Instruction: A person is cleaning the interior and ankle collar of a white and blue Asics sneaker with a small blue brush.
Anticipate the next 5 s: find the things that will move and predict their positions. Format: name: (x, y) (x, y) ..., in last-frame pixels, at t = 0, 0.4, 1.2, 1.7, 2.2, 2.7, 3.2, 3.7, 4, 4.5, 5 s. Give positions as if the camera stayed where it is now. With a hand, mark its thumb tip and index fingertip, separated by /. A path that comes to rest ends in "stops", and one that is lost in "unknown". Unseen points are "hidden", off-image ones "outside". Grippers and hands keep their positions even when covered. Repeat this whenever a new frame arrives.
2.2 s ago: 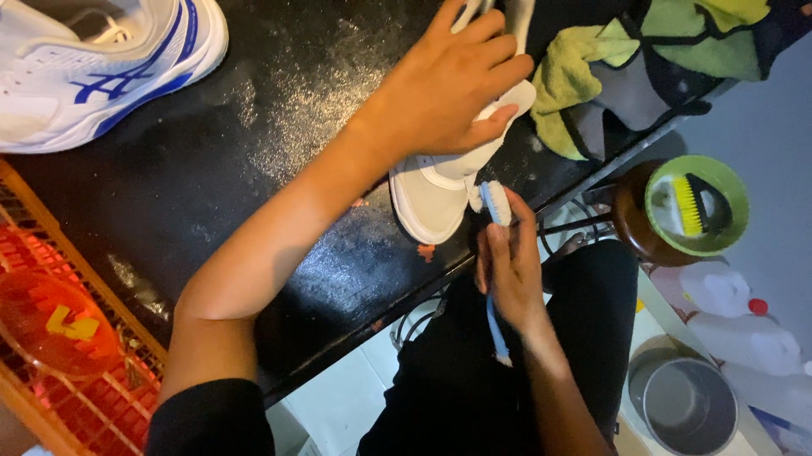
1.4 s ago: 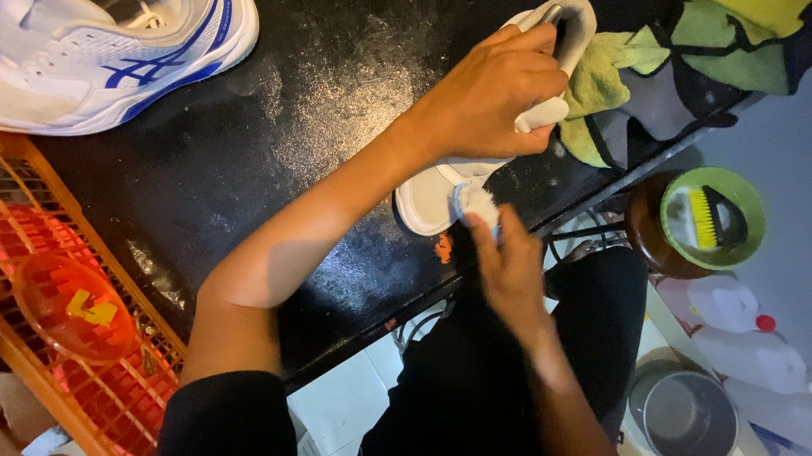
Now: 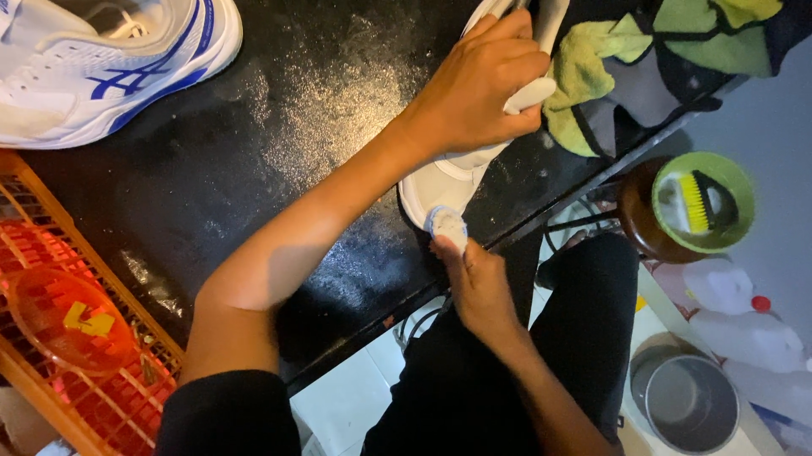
white and blue Asics sneaker: (480, 108) (477, 107) (473, 103) (470, 106) (466, 104) (481, 113) (507, 109) (518, 108) (519, 108) (525, 102) (520, 107)
small blue brush: (464, 260) (486, 241) (474, 245) (473, 247) (499, 232) (466, 258) (467, 251) (474, 255) (466, 256) (511, 249) (576, 225)
left hand: (538, 102)/(527, 85) (533, 104)/(522, 86) (535, 102)/(520, 83) (527, 104)/(516, 83) (526, 103)/(510, 85) (535, 108)/(524, 90) (554, 92)/(541, 86) (562, 91)/(547, 90) (567, 91)/(554, 92) (583, 71)/(551, 76) (513, 141)/(542, 26)
right hand: (442, 245)/(439, 266) (464, 223)/(467, 250) (444, 240)/(445, 232) (442, 243)/(460, 253) (473, 212)/(474, 215) (457, 229)/(446, 236) (446, 250)/(439, 237) (449, 249)/(455, 225) (455, 259)/(443, 231) (491, 234)/(489, 229) (570, 182)/(547, 209)

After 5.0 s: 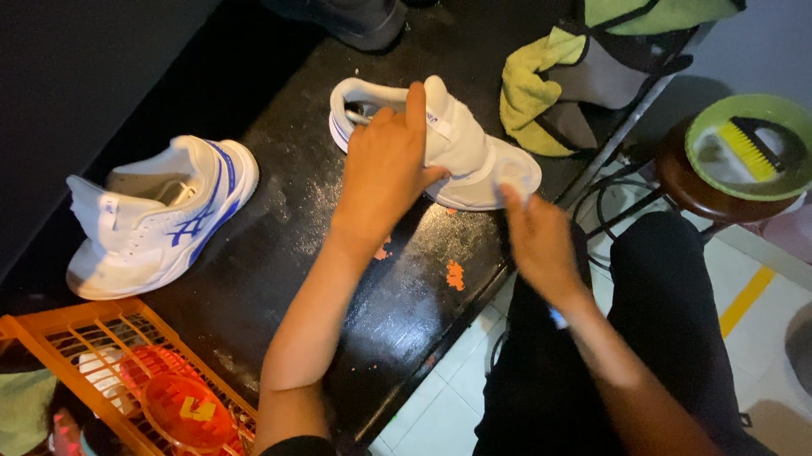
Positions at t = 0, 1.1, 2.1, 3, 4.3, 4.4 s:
white and blue Asics sneaker: (434, 149) (446, 163) (437, 179) (428, 187) stops
small blue brush: (530, 228) (538, 229) (551, 221) (510, 252) (518, 255) (545, 231)
left hand: (445, 176)/(418, 89) (461, 177)/(425, 152) (467, 178)/(399, 155) (465, 193)/(408, 164) stops
right hand: (505, 193)/(503, 221) (525, 192)/(521, 234) (533, 199)/(539, 233) (483, 235)/(494, 259) (492, 230)/(514, 265) (523, 214)/(528, 243)

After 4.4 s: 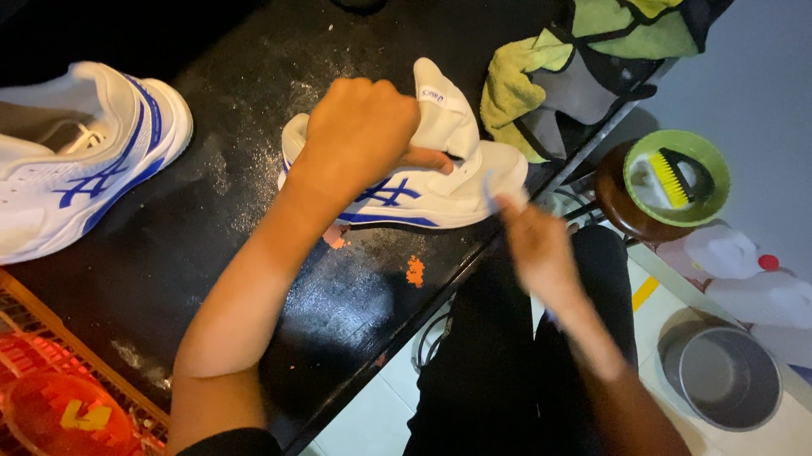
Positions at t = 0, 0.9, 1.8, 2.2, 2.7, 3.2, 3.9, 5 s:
white and blue Asics sneaker: (406, 165) (406, 168) (415, 165) (430, 167) (434, 166) (433, 168) (430, 168) (425, 166)
small blue brush: (520, 228) (477, 253) (523, 229) (554, 203) (512, 234) (519, 223) (505, 226) (527, 221)
left hand: (451, 174)/(388, 133) (444, 169)/(401, 132) (447, 175)/(398, 135) (459, 176)/(405, 137) (462, 181)/(410, 145) (467, 176)/(407, 142) (464, 174)/(402, 143) (455, 183)/(402, 151)
right hand: (502, 209)/(502, 237) (481, 219)/(456, 248) (510, 188)/(503, 227) (542, 173)/(539, 214) (491, 215)/(501, 254) (509, 201)/(509, 232) (496, 205)/(485, 231) (518, 204)/(508, 224)

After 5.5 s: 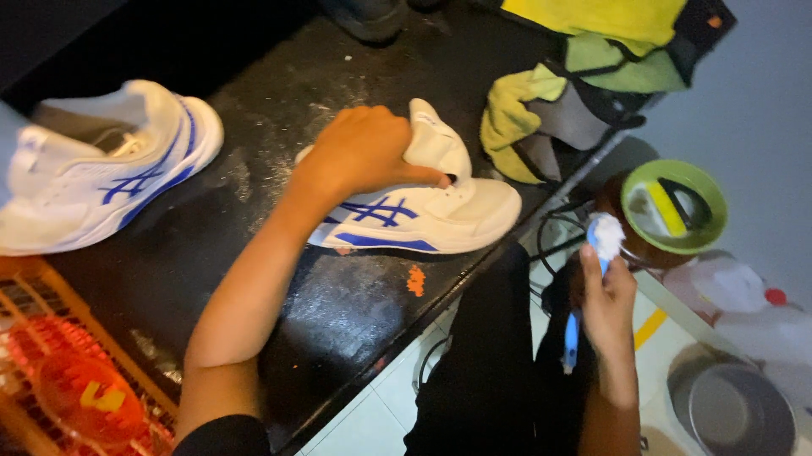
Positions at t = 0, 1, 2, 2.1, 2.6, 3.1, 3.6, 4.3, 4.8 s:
white and blue Asics sneaker: (409, 196) (414, 202) (429, 209) (427, 205) (428, 176) (421, 176) (418, 177) stops
small blue brush: (590, 279) (530, 286) (517, 259) (515, 258) (502, 227) (482, 232) (500, 217) (503, 218) (459, 242)
left hand: (443, 182)/(396, 155) (438, 187)/(389, 178) (453, 203)/(412, 187) (453, 201)/(410, 183) (446, 163)/(406, 160) (438, 161)/(406, 161) (437, 156)/(407, 157) (434, 157)/(413, 144) (434, 161)/(407, 150)
right hand: (594, 253)/(585, 273) (535, 263)/(548, 227) (518, 235)/(533, 197) (513, 233)/(534, 194) (511, 212)/(494, 217) (469, 214)/(461, 230) (494, 180)/(485, 225) (498, 175)/(487, 226) (436, 226)/(444, 262)

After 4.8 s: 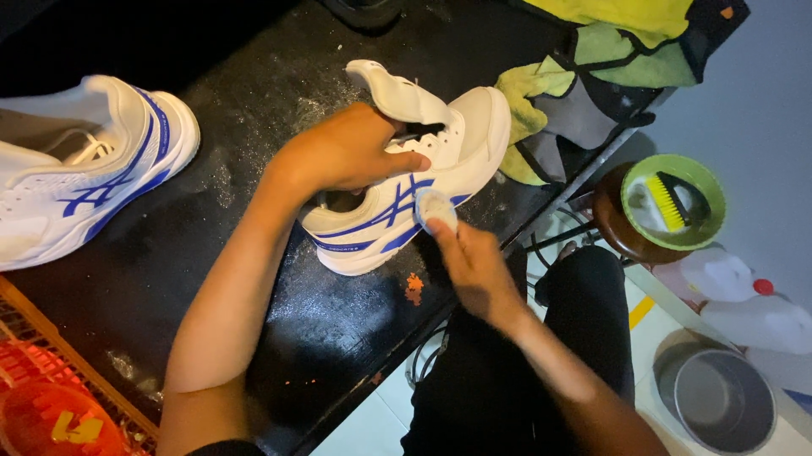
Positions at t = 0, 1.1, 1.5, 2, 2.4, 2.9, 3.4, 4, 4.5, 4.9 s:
white and blue Asics sneaker: (409, 175) (404, 176) (409, 175) (401, 169) (403, 172) (404, 169) (410, 168) (417, 170) (411, 180) (415, 151)
small blue brush: (457, 243) (497, 219) (510, 207) (477, 228) (453, 245) (458, 241) (518, 200) (480, 234) (587, 273) (697, 369)
left hand: (431, 158)/(400, 144) (426, 157)/(389, 153) (427, 159)/(390, 153) (418, 149)/(388, 147) (420, 154)/(385, 151) (417, 156)/(388, 158) (425, 150)/(398, 149) (433, 150)/(402, 142) (438, 160)/(416, 137) (417, 169)/(391, 139)
right hand: (432, 226)/(441, 264) (476, 179)/(483, 218) (500, 172)/(483, 193) (464, 212)/(467, 238) (424, 220)/(434, 255) (425, 218)/(439, 253) (515, 156)/(496, 184) (453, 207)/(462, 247) (603, 234)/(577, 253) (705, 338)/(687, 345)

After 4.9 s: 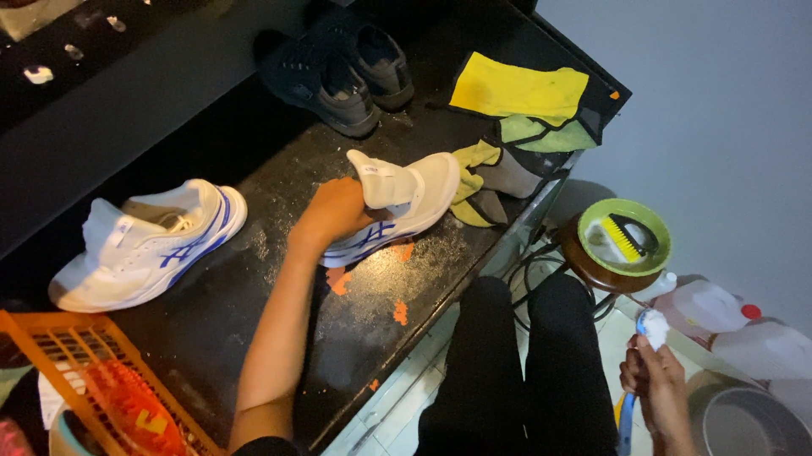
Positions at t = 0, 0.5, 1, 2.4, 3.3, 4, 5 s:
white and blue Asics sneaker: (387, 209) (375, 219) (380, 226) (377, 229) (378, 230) (376, 237) (384, 233)
small blue brush: (641, 367) (552, 282) (482, 191) (453, 211) (490, 164) (455, 205) (499, 189)
light green and gray cloth: (490, 181) (490, 181) (474, 186) (443, 199) (463, 190) (447, 203) (476, 193)
left hand: (389, 221)/(370, 203) (376, 231)/(372, 222) (384, 240)/(378, 228) (386, 250)/(379, 248) stops
right hand: (640, 338)/(630, 348) (524, 278)/(536, 270) (466, 193)/(472, 185) (445, 222)/(440, 199) (474, 179)/(470, 177) (450, 216)/(445, 203) (481, 182)/(481, 183)

